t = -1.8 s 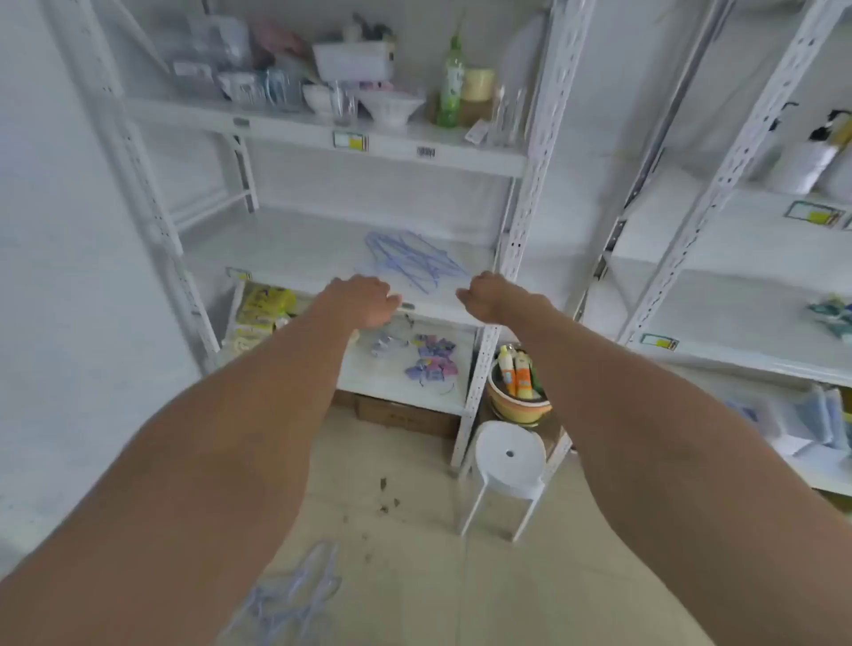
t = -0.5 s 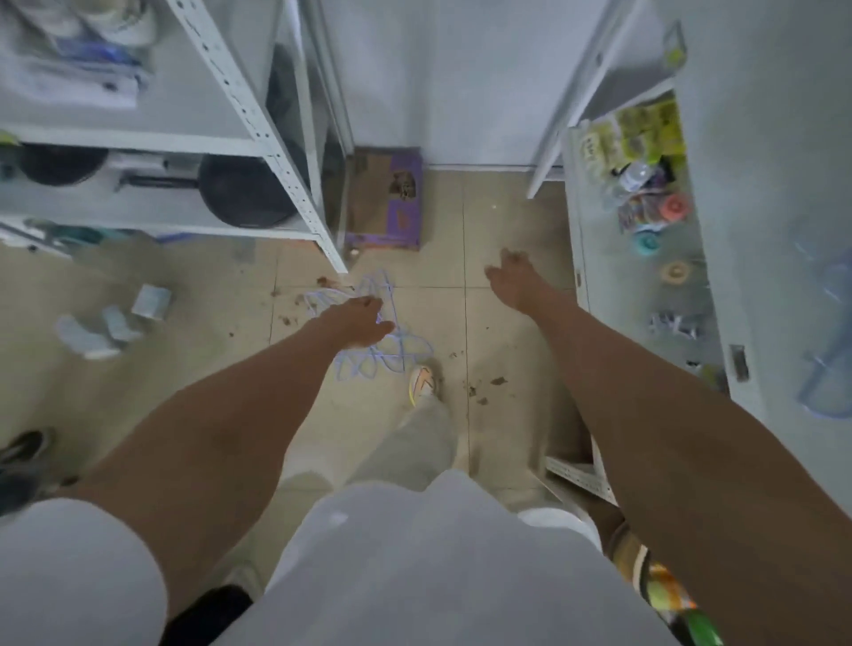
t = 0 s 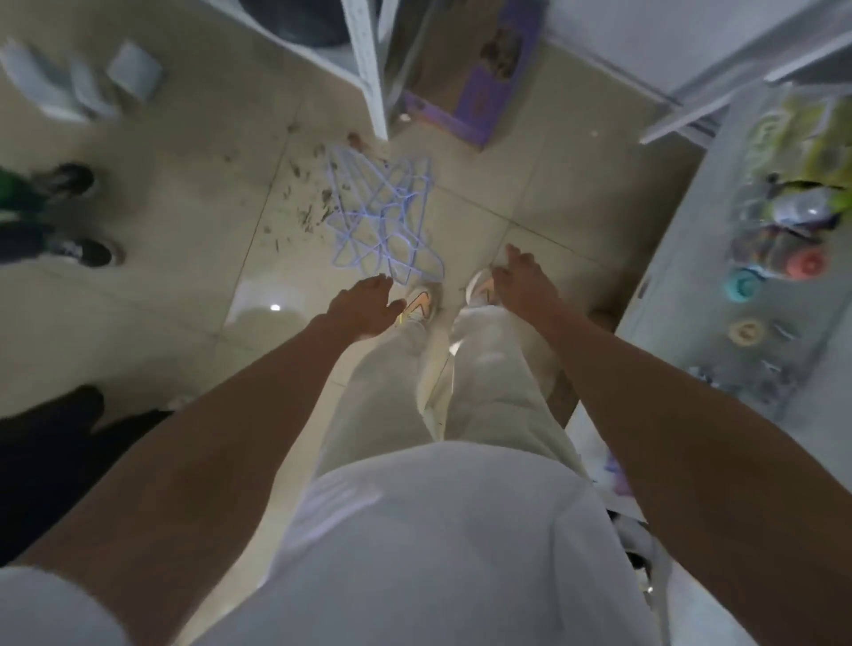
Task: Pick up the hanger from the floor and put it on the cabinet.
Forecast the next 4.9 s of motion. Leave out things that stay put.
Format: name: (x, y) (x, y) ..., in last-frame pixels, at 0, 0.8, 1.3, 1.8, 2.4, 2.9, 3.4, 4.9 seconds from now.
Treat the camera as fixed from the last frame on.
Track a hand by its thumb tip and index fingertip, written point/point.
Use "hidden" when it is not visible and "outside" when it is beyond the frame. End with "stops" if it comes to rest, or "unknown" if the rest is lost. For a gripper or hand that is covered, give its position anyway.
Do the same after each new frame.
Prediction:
light blue wire hanger: hidden hidden (366, 197) (379, 200) (372, 204) (361, 238) (370, 245) (420, 268)
light blue wire hanger: hidden hidden (409, 207) (410, 214) (398, 221) (401, 222) (406, 235) (474, 358)
left hand: (403, 299)/(388, 274) (386, 287)/(381, 273) (363, 251)/(357, 240) (374, 237)/(370, 236) (351, 227)/(356, 232) (344, 243)/(352, 249) (362, 252)/(359, 249) (400, 270)/(404, 286)
right hand: (500, 266)/(510, 248) (418, 273)/(423, 270) (397, 247)/(400, 240) (394, 249)/(399, 244) (396, 236)/(392, 237) (395, 262)/(399, 258) (395, 259)/(390, 258) (521, 363)/(499, 342)

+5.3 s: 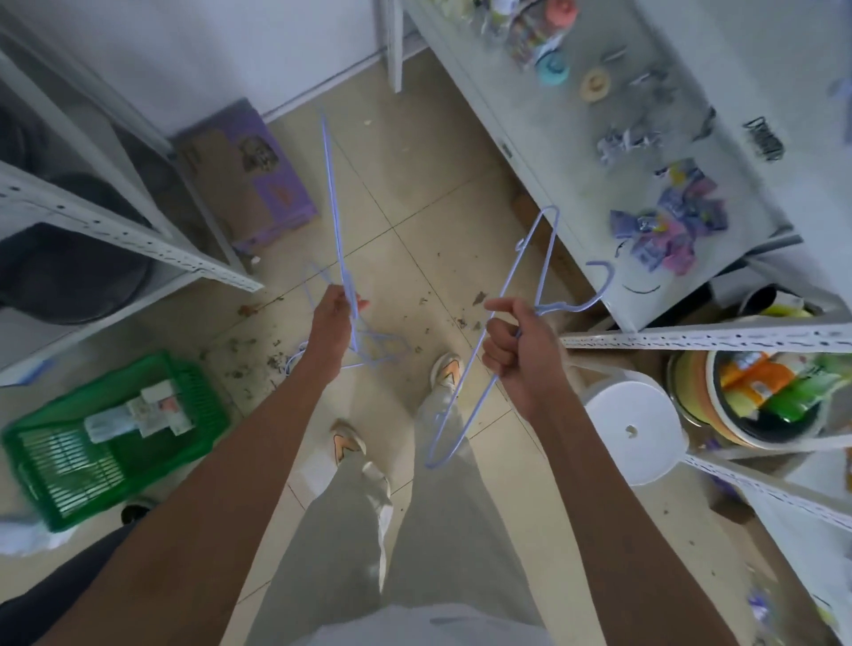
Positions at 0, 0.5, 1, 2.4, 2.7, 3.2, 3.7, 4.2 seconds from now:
light blue wire hanger: (341, 253) (323, 345) (360, 262) outside outside outside outside outside
light blue wire hanger: (506, 326) (447, 352) (499, 302) outside outside outside outside outside
left hand: (355, 304)/(358, 307) (317, 316)/(328, 320) (364, 228)/(375, 230) outside outside outside outside (571, 130)/(540, 102)
right hand: (512, 302)/(487, 311) (449, 344)/(446, 352) (514, 258)/(503, 253) outside outside outside outside (731, 119)/(721, 90)

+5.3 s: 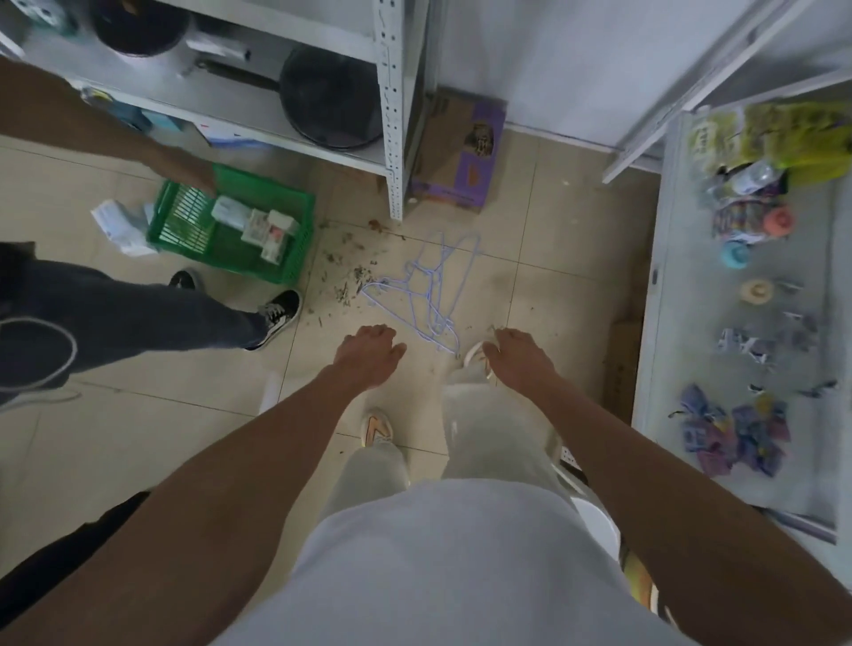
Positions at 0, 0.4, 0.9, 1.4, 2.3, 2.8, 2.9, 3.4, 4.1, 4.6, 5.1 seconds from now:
light blue wire hanger: (406, 310) (406, 310) (411, 306) (410, 305) (426, 254) (431, 271) (430, 275) (434, 321) (492, 360) (555, 315) (699, 338)
light blue wire hanger: (453, 282) (453, 282) (453, 273) (451, 274) (497, 253) (504, 298) (503, 294) (569, 287) (621, 404) (717, 467) (733, 487)
left hand: (400, 343)/(390, 333) (425, 295)/(418, 293) (416, 311)/(421, 307) (424, 295)/(427, 294) (427, 264)/(433, 266) (439, 256)/(445, 262) (442, 260)/(448, 265) (446, 296)/(452, 303) (521, 319)/(532, 329) (595, 277)/(607, 292) (752, 307)/(765, 325)
right hand: (492, 344)/(498, 341) (473, 293)/(475, 298) (429, 288)/(440, 292) (426, 287)/(430, 296) (494, 259)/(485, 262) (515, 286)/(506, 292) (521, 282)/(511, 286) (559, 314)/(556, 337) (671, 444)/(645, 443) (740, 468)/(746, 459) (834, 461)/(846, 460)

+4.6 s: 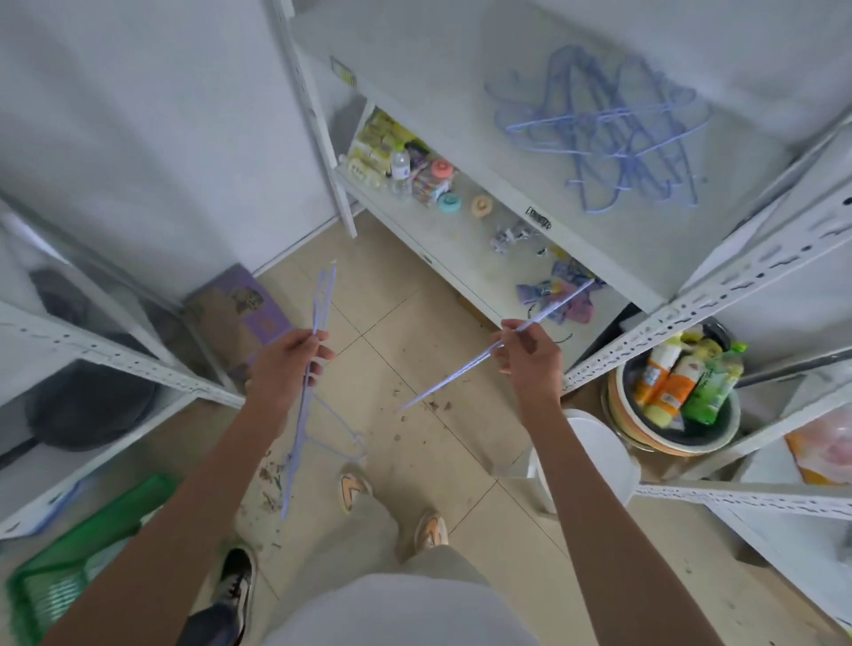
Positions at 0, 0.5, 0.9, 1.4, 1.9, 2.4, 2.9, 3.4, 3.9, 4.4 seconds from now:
light blue wire hanger: (309, 386) (380, 311) (385, 253) (415, 114) (488, 87) (584, 88) (574, 88) hidden hidden hidden
light blue wire hanger: (499, 346) (496, 354) (483, 278) (517, 170) (576, 136) (622, 124) (627, 101) hidden hidden hidden
left hand: (312, 338)/(325, 338) (391, 264)/(403, 266) (414, 197)/(427, 203) (453, 63)/(457, 77) (535, 52)/(529, 70) (597, 40)/(593, 58) (542, 74)/(541, 82) (378, 242)/(358, 230) (319, 459)/(293, 465) (276, 489)/(264, 491)
right hand: (507, 333)/(502, 326) (510, 287)/(513, 280) (500, 224)/(504, 222) (572, 105)/(563, 113) (631, 136)/(627, 127) (630, 150)/(625, 141) (580, 110)/(614, 103) (387, 205)/(384, 184) (322, 393)/(321, 385) (310, 427)/(323, 419)

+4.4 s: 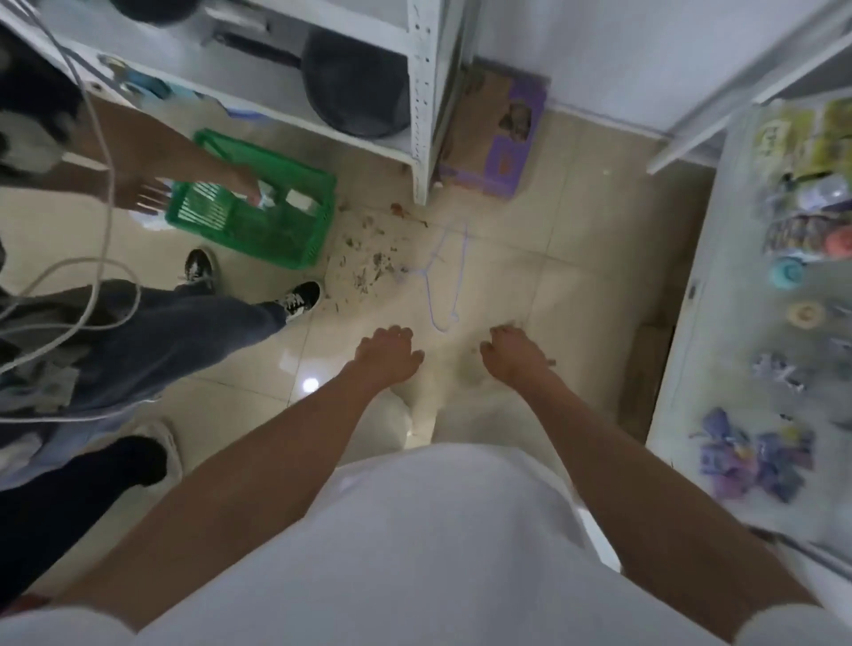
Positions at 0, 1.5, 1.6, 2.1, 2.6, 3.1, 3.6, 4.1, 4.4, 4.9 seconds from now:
light blue wire hanger: (443, 277) (439, 261) (442, 259) (464, 276) (667, 287) (816, 405) outside outside outside outside
left hand: (420, 348)/(405, 329) (430, 288)/(424, 293) (431, 287)/(433, 291) (463, 283)/(470, 295) (602, 298)/(594, 322) (750, 366)/(709, 375) outside outside outside outside
right hand: (488, 340)/(497, 339) (452, 278)/(460, 278) (449, 277)/(453, 284) (485, 261)/(485, 257) (690, 273)/(700, 261) outside outside outside outside outside

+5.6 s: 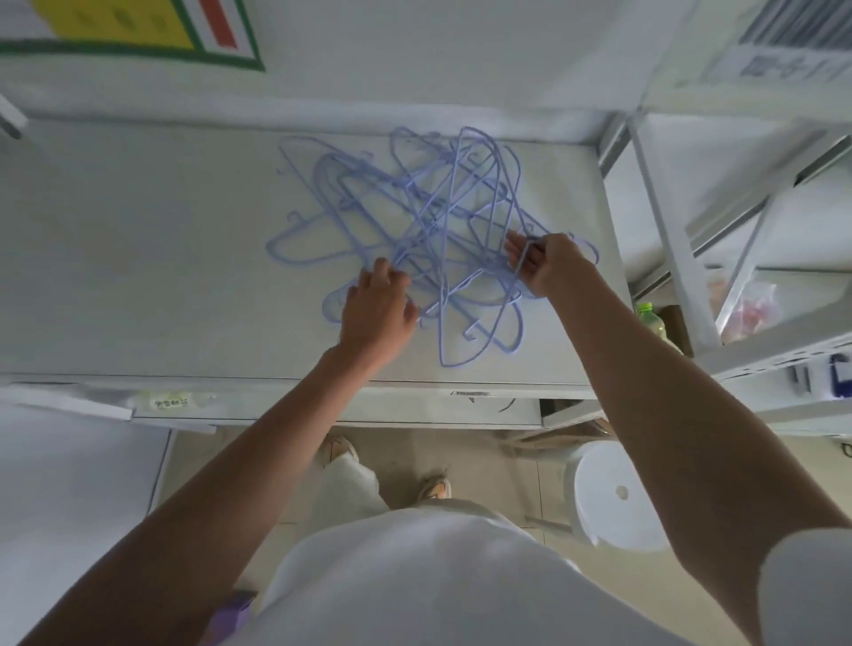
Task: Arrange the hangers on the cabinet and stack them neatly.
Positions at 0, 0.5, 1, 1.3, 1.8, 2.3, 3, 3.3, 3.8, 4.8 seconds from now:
light blue wire hanger: (477, 246) (515, 268) (491, 281) (495, 294) (461, 293) (476, 350) (426, 381) (419, 441) (398, 438) (380, 405)
light blue wire hanger: (353, 226) (339, 255) (328, 251) (308, 246) (289, 272) (236, 383) (191, 461) (266, 471) (373, 466) (369, 418)
left hand: (405, 305)/(401, 290) (361, 334)/(349, 338) (375, 262)/(364, 275) (341, 250)/(347, 266) (289, 271)/(286, 239) (251, 372)/(276, 317) (214, 381)/(243, 378) (281, 369)/(294, 379) (402, 362)/(413, 349) (361, 331)/(387, 331)
right hand: (533, 248)/(517, 241) (567, 258)/(554, 255) (552, 273)/(546, 271) (541, 271)/(540, 269) (495, 257)/(494, 247) (483, 291)/(469, 280) (482, 345)/(457, 353) (475, 322)/(454, 323) (418, 318)/(414, 294) (376, 415)/(356, 455)

